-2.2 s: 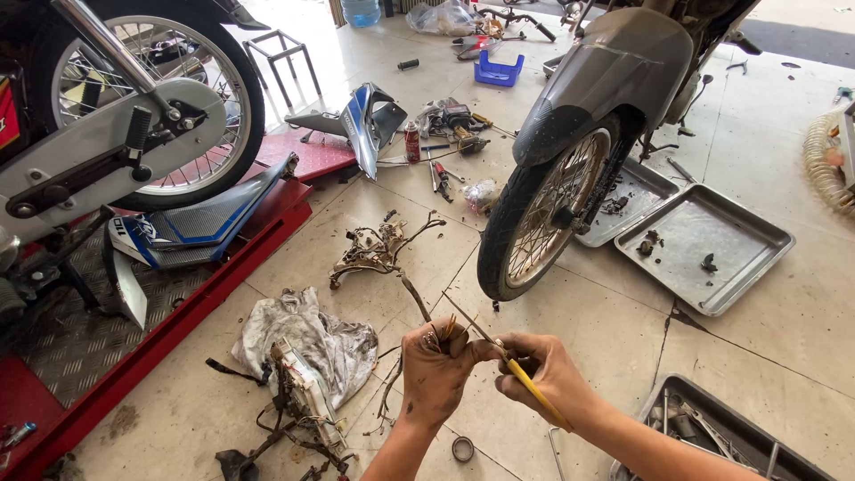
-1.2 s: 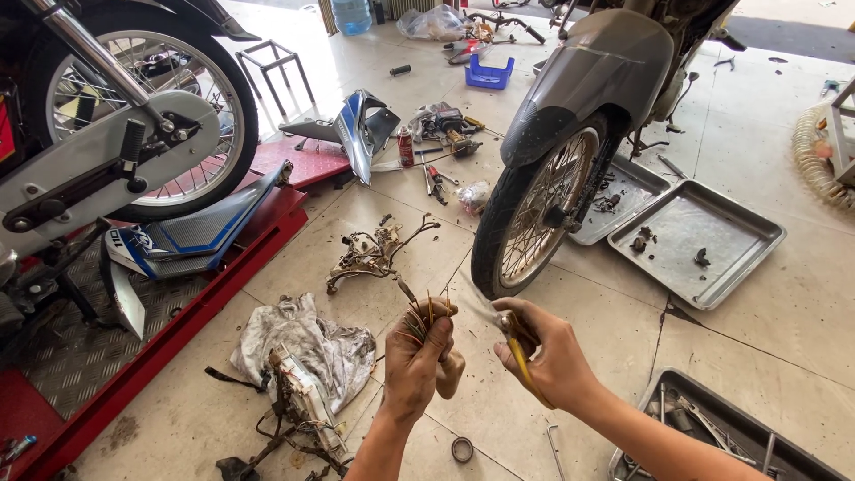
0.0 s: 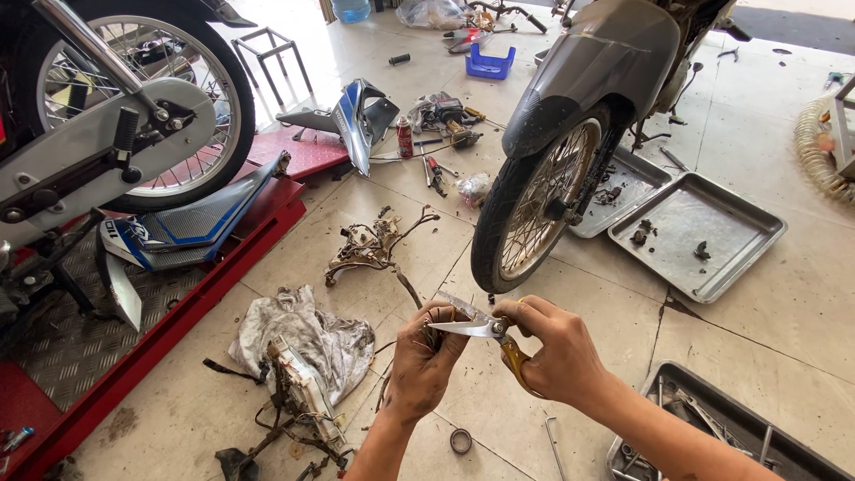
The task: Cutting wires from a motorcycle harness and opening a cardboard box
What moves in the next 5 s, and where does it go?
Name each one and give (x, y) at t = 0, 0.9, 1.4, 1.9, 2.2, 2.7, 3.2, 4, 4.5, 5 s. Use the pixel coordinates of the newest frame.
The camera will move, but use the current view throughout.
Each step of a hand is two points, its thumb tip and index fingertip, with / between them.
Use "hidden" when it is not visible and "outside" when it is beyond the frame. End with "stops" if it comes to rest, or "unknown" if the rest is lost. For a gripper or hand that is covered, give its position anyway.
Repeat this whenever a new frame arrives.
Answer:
yellow-handled scissors: (497, 330) (503, 334) (503, 334) (502, 333) (506, 334) (509, 338) (505, 339) (502, 347) (498, 354) (493, 355)
cut wire bundle with tan connector boot: (433, 338) (433, 343) (432, 345) (433, 348) (436, 349) (440, 353) (439, 353) (450, 336) (447, 343) (445, 344)
left hand: (472, 331)/(478, 326) (477, 334)/(480, 330) (479, 333)/(474, 325) (476, 332)/(472, 323) (476, 333)/(477, 324) (480, 338)/(485, 332) (475, 335)/(480, 341) (504, 347)/(477, 341) (490, 344)/(471, 358) (483, 347)/(451, 366)
right hand: (508, 343)/(494, 314) (513, 339)/(499, 309) (511, 341)/(497, 311) (513, 338)/(497, 313) (513, 344)/(498, 309) (512, 340)/(501, 310) (518, 337)/(503, 315) (499, 379)/(480, 346) (491, 392)/(470, 359) (484, 397)/(472, 365)

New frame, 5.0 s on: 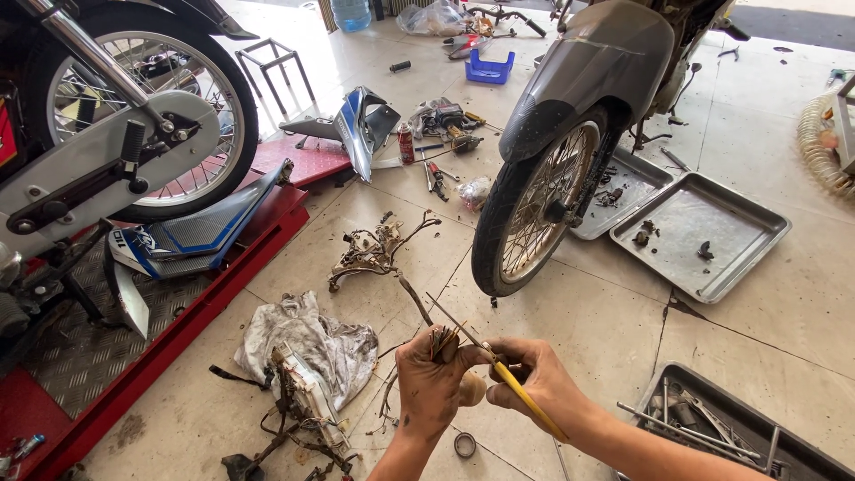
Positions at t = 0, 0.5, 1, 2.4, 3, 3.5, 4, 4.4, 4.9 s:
yellow-handled scissors: (493, 358) (493, 348) (500, 344) (493, 345) (492, 346) (484, 350) (495, 322) (496, 324) (487, 330)
cut wire bundle with tan connector boot: (445, 347) (435, 344) (441, 340) (438, 339) (436, 339) (431, 340) (429, 331) (424, 323) (435, 332)
left hand: (483, 350)/(452, 369) (472, 336)/(446, 360) (484, 345)/(451, 361) (483, 346)/(449, 359) (481, 341)/(459, 356) (472, 345)/(437, 360) (462, 327)/(445, 346) (442, 322)/(445, 315) (454, 331)/(454, 316)
right hand: (485, 400)/(472, 368) (477, 379)/(473, 356) (491, 369)/(482, 341) (482, 369)/(474, 340) (488, 373)/(472, 349) (477, 384)/(464, 353) (471, 346)/(467, 313) (488, 342)/(485, 310) (493, 349)/(478, 313)

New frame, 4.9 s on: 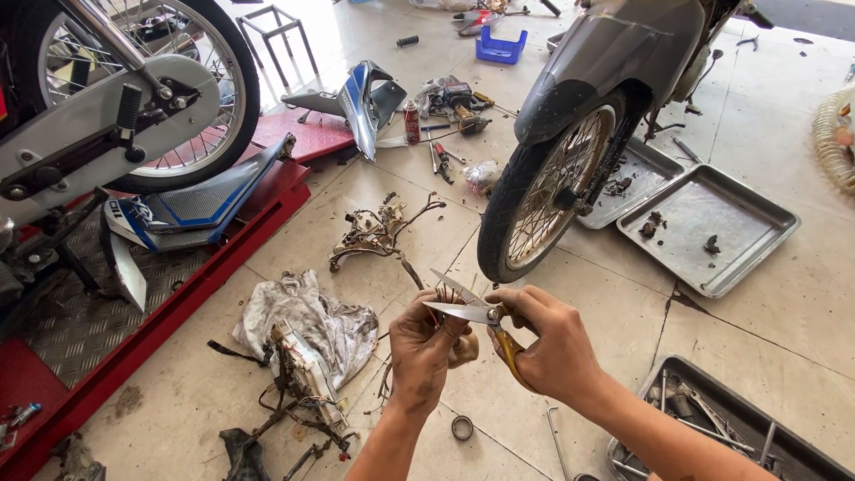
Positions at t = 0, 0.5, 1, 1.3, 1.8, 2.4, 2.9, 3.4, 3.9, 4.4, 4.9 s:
left hand: (462, 317)/(461, 302) (437, 304)/(427, 311) (466, 309)/(446, 292) (473, 312)/(471, 304) (470, 317)/(472, 304) (474, 325)/(472, 313) (471, 327)/(465, 307) (470, 322)/(470, 309) (471, 324)/(473, 314) (466, 326)/(474, 312) (468, 315)/(474, 317)
right hand: (499, 336)/(486, 300) (497, 336)/(487, 302) (497, 333)/(490, 302) (499, 338)/(488, 306) (511, 336)/(493, 299) (512, 331)/(496, 297) (512, 333)/(494, 301) (514, 331)/(500, 300) (515, 331)/(503, 295) (515, 329)/(502, 297) (501, 350)/(484, 316)

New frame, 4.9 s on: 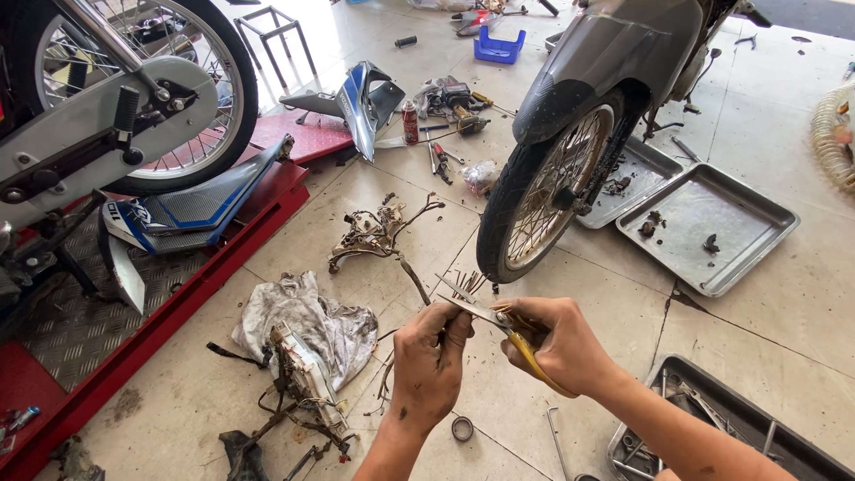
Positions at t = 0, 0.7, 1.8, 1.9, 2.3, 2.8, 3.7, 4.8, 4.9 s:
yellow-handled scissors: (505, 323) (502, 330) (504, 316) (507, 311) (526, 320) (502, 327) (504, 318) (494, 341) (502, 334)
left hand: (468, 316)/(474, 317) (496, 331)/(476, 319) (494, 325)/(458, 349) (490, 334)/(445, 347) (488, 334)/(453, 336) (498, 339)/(472, 319) (487, 325)/(454, 352) (482, 335)/(472, 339) (463, 321)/(443, 356)
right hand: (501, 351)/(484, 316) (498, 362)/(482, 332) (482, 345)/(481, 311) (500, 340)/(495, 304) (515, 326)/(509, 304) (498, 347)/(489, 313) (484, 348)/(479, 313) (490, 373)/(471, 340) (484, 359)/(478, 337)

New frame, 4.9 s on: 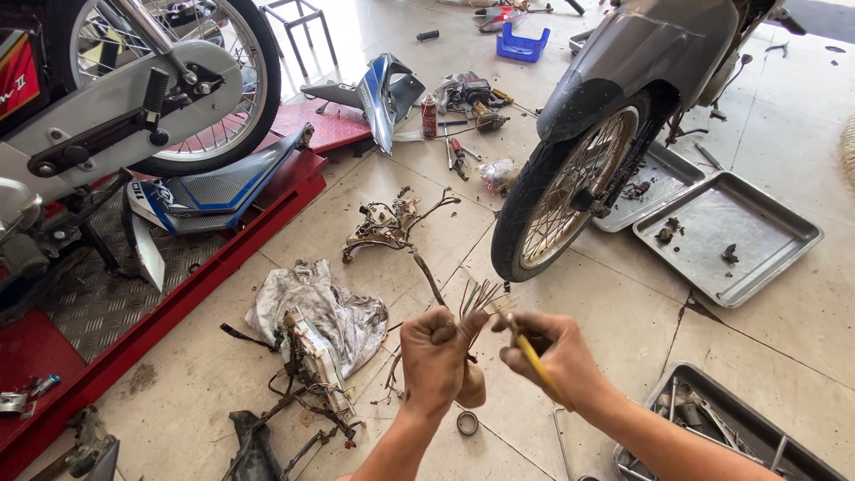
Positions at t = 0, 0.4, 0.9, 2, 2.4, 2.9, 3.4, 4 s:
yellow-handled scissors: (517, 333) (506, 325) (510, 328) (524, 307) (564, 284) (552, 281) (552, 283) (511, 317)
cut wire bundle with tan connector boot: (468, 319) (460, 312) (463, 313) (457, 311) (459, 307) (472, 317) (465, 318) (445, 311)
left hand: (479, 317)/(457, 350) (495, 328)/(482, 316) (509, 335)/(482, 320) (501, 310)/(460, 326) (471, 308)/(473, 299) (493, 321)/(490, 312) (489, 313)/(484, 309) (456, 295)/(449, 287)
right hand: (498, 356)/(492, 334) (499, 352)/(489, 317) (500, 348)/(492, 320) (492, 320)/(498, 296) (521, 290)/(530, 267) (512, 301)/(526, 273) (519, 292)/(534, 268) (489, 342)/(506, 313)

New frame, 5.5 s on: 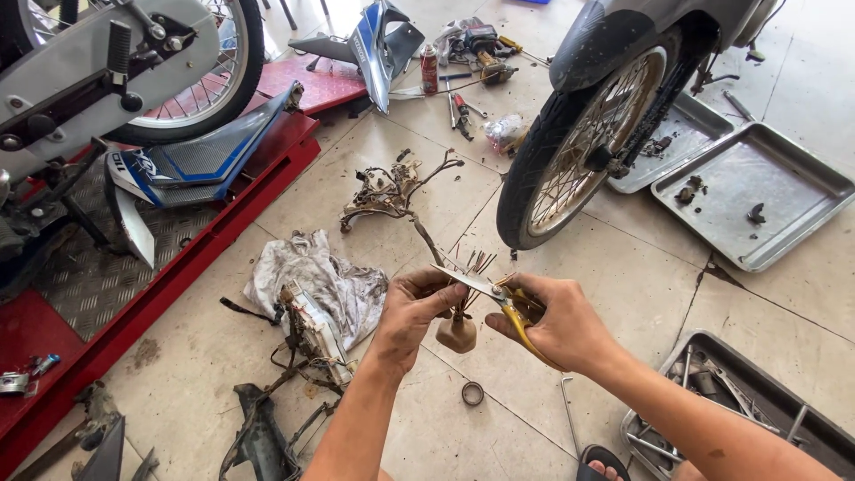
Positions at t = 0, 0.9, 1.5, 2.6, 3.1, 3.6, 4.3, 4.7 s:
yellow-handled scissors: (501, 295) (499, 292) (498, 290) (527, 281) hidden hidden (527, 280) (507, 282)
cut wire bundle with tan connector boot: (458, 298) (468, 296) (461, 294) (476, 288) hidden hidden (461, 299) (473, 298)
left hand: (470, 286)/(462, 280) (470, 281)/(466, 274) (470, 278)/(467, 280) (494, 272)/(488, 268) (538, 254)/(542, 242) (533, 250)/(534, 235) (461, 266)/(463, 264) (471, 274)/(476, 275)
right hand: (487, 321)/(498, 301) (499, 313)/(495, 291) (511, 306)/(495, 278) (533, 296)/(524, 267) unknown

